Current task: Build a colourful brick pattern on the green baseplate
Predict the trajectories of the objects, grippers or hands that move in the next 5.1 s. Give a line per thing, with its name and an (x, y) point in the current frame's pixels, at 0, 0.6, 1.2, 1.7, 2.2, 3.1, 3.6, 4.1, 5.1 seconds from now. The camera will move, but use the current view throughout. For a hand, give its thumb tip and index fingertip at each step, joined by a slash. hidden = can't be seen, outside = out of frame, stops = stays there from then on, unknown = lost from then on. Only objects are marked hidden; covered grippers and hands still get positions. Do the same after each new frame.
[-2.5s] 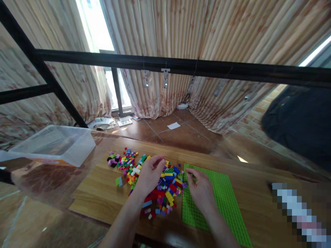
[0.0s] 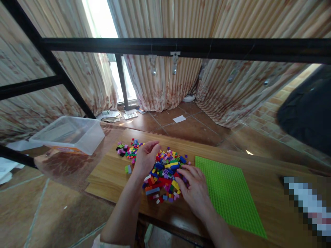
yellow, blue and green brick stack: (174, 166) (174, 166) (179, 161) (192, 164) (193, 166) (193, 168) (193, 168) (193, 168) (190, 164)
left hand: (161, 145)/(161, 142) (168, 153)/(168, 147) (177, 165)/(182, 153) (186, 166)/(189, 159) (188, 166)/(192, 167) (187, 168)/(192, 169) (187, 168)/(193, 167) (188, 167)/(194, 165) (191, 170)/(191, 158)
right hand: (178, 177)/(176, 171) (181, 172)/(180, 169) (187, 169)/(184, 165) (196, 165)/(194, 162) (199, 164)/(193, 162) (197, 167)/(194, 164) (197, 166)/(195, 166) (198, 166)/(194, 162) (198, 168)/(196, 161)

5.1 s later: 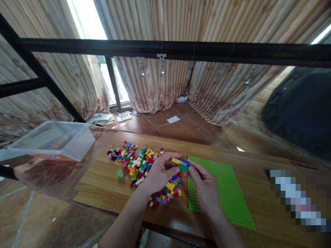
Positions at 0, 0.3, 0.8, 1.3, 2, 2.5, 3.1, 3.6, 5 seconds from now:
yellow, blue and green brick stack: (182, 164) (180, 166) (181, 166) (180, 166) (186, 165) (192, 171) (189, 169) (178, 164) (184, 170)
small dark blue brick: hidden hidden hidden hidden hidden hidden (191, 190) (176, 211) (176, 211)
left hand: (183, 170)/(182, 159) (183, 172)/(182, 162) (183, 173)/(184, 163) (184, 171)/(183, 159) (188, 170)/(188, 166) (194, 175)/(190, 168) (168, 166)/(172, 164) (174, 163)/(176, 159) (183, 162)/(188, 168)
right hand: (190, 168)/(188, 161) (191, 167)/(189, 163) (190, 166)/(187, 173) (189, 167)/(186, 172) (188, 166)/(185, 164) (195, 163)/(190, 166) (192, 163)/(187, 168) (181, 167)/(177, 162) (189, 165)/(188, 159)

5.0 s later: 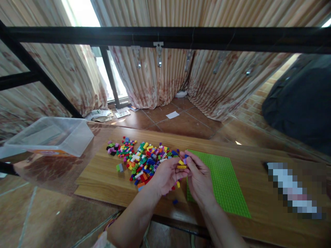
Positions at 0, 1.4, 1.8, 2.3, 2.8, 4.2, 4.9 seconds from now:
left hand: (182, 156)/(186, 161) (165, 163)/(171, 158) (151, 157)/(156, 148) (150, 159)/(155, 154) (161, 157)/(164, 155) (167, 149)/(168, 160) (174, 153)/(174, 162)
right hand: (187, 159)/(186, 152) (182, 168)/(177, 160) (185, 166)/(179, 158) (182, 166)/(178, 161) (178, 162)/(175, 159) (175, 167)/(177, 157) (172, 168)/(172, 157)

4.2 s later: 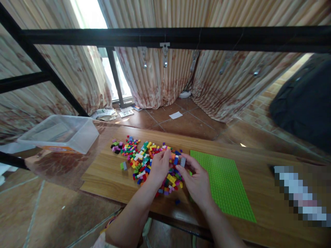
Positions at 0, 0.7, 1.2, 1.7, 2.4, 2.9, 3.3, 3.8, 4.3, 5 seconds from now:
left hand: (171, 149)/(172, 159) (177, 153)/(177, 162) (171, 148)/(168, 158) (178, 153)/(175, 162) (169, 147)/(168, 156) (180, 155)/(179, 160) (180, 157)/(179, 161) (180, 157)/(179, 160) (183, 163)/(183, 151) (181, 160)/(181, 165)
right hand: (178, 167)/(180, 157) (175, 167)/(175, 157) (176, 167)/(174, 159) (174, 168)/(174, 159) (174, 168)/(175, 158) (176, 166)/(176, 157) (178, 166)/(176, 161) (178, 167)/(176, 160) (183, 161)/(182, 154) (180, 164)/(178, 158)

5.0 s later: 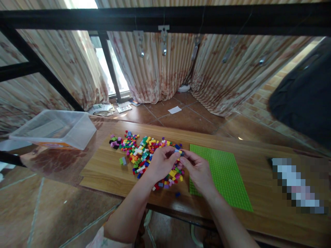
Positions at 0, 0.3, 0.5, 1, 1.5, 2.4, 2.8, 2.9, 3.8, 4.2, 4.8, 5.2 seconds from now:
grey, orange and black brick cluster: (180, 153) (181, 154) (181, 155) (185, 155) (191, 161) hidden hidden hidden hidden hidden hidden hidden
small light blue brick: hidden hidden hidden hidden hidden hidden hidden hidden hidden (178, 152) (179, 153) (167, 151)
left hand: (181, 154)/(181, 159) (181, 152)/(181, 156) (182, 152)/(182, 157) (185, 154)/(185, 157) (184, 153)/(184, 154) (166, 150)/(169, 152) (161, 149)/(166, 149) (161, 149)/(166, 149) (171, 155)/(177, 147) (176, 157)/(186, 147) (180, 156)/(186, 149) (168, 154)/(174, 147)
right hand: (180, 158)/(178, 152) (181, 158)/(180, 151) (185, 153)/(180, 150) (186, 153)/(183, 152) (191, 151)/(186, 152) (181, 154)/(179, 153) (180, 153)/(178, 149) (182, 152)/(179, 148) (191, 151)/(187, 150) (182, 154)/(181, 150) (186, 154)/(183, 150) (177, 159)/(174, 152)

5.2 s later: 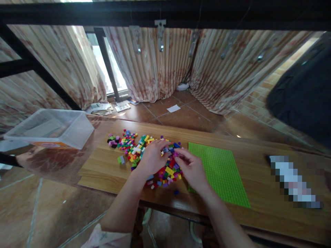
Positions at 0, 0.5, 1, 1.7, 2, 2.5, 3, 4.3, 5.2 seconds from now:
long blue brick: hidden hidden hidden hidden hidden (176, 159) (179, 154) (178, 156) (185, 152)
left hand: (166, 153)/(172, 145) (155, 152)/(164, 144) (151, 146)/(159, 139) (152, 146)/(159, 140) (153, 147)/(161, 142) (158, 148)/(165, 142) (178, 152)/(176, 146) (177, 151)/(181, 156) (163, 156)/(172, 151)
right hand: (176, 158)/(173, 151) (185, 159)/(181, 157) (178, 165)/(178, 159) (177, 163)/(174, 153) (178, 163)/(175, 158) (176, 161)/(173, 159) (181, 156)/(178, 152) (176, 159)/(175, 156) (184, 154)/(184, 146)

